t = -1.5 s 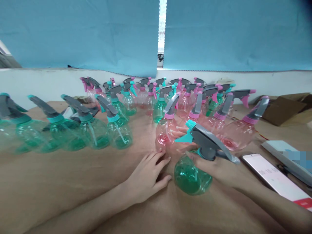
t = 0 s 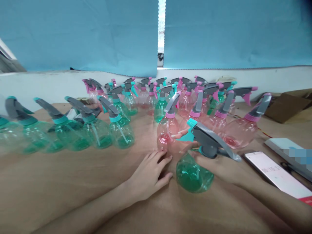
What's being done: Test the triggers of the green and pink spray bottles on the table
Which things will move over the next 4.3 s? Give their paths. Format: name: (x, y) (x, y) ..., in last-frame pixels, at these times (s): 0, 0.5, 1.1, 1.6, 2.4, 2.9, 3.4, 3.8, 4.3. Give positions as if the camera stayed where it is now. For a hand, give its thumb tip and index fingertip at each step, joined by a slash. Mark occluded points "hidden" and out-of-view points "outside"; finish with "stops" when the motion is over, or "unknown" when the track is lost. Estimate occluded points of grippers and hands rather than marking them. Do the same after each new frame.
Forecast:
right hand: (190, 151)/(183, 152) (193, 151)/(188, 155) (190, 149)/(190, 158) unknown

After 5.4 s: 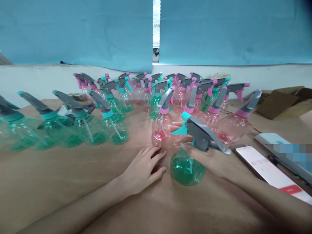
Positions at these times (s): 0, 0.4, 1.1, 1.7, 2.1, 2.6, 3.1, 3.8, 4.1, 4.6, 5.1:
right hand: (181, 143)/(175, 142) (180, 141)/(166, 139) (185, 146)/(179, 145) (186, 145)/(181, 149) (184, 145)/(187, 150) (187, 146)/(184, 148) (189, 148)/(184, 146) (186, 145)/(188, 147) (187, 144)/(189, 147) (187, 141)/(199, 150) (187, 141)/(197, 147)

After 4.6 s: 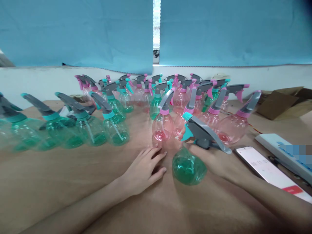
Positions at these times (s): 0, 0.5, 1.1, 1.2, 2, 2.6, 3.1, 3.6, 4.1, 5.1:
green spray bottle: (192, 157) (191, 156) (191, 157) (192, 156) (190, 157) (145, 154) (138, 142) (138, 130) (138, 126) (138, 125)
left hand: (165, 169)/(167, 154) (165, 170)/(167, 154) (165, 169)/(167, 154) (165, 169)/(168, 154) (166, 173)/(166, 156) (153, 180)/(141, 141) (140, 165)/(129, 138) (132, 163)/(134, 153) (132, 164)/(136, 159) (132, 160)/(136, 158)
right hand: (187, 142)/(199, 150) (188, 141)/(198, 148) (186, 143)/(187, 146) (187, 143)/(188, 146) (186, 143)/(190, 150) (123, 141)/(133, 132) (130, 143)/(143, 137) (133, 127)/(142, 121) (131, 122)/(139, 116) (154, 123)/(166, 120)

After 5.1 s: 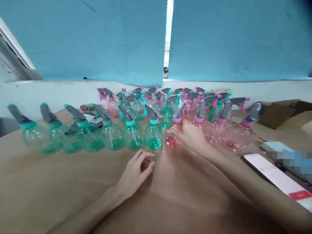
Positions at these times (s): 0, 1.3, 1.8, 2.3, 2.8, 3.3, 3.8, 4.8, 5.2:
pink spray bottle: (175, 131) (202, 166) (206, 158) stops
left hand: (152, 161)/(154, 160) (206, 204)/(192, 160) (182, 181)/(182, 158) (178, 172)/(178, 157) stops
right hand: (169, 129)/(179, 127) (203, 156)/(194, 142) (202, 151)/(189, 140) unknown

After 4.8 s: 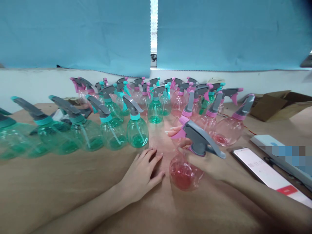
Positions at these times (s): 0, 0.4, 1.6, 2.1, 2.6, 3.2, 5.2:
right hand: (185, 152)/(181, 146) (186, 152)/(178, 145) (184, 149)/(166, 129) (181, 150)/(166, 137) (183, 153)/(168, 140) (181, 149)/(170, 144) unknown

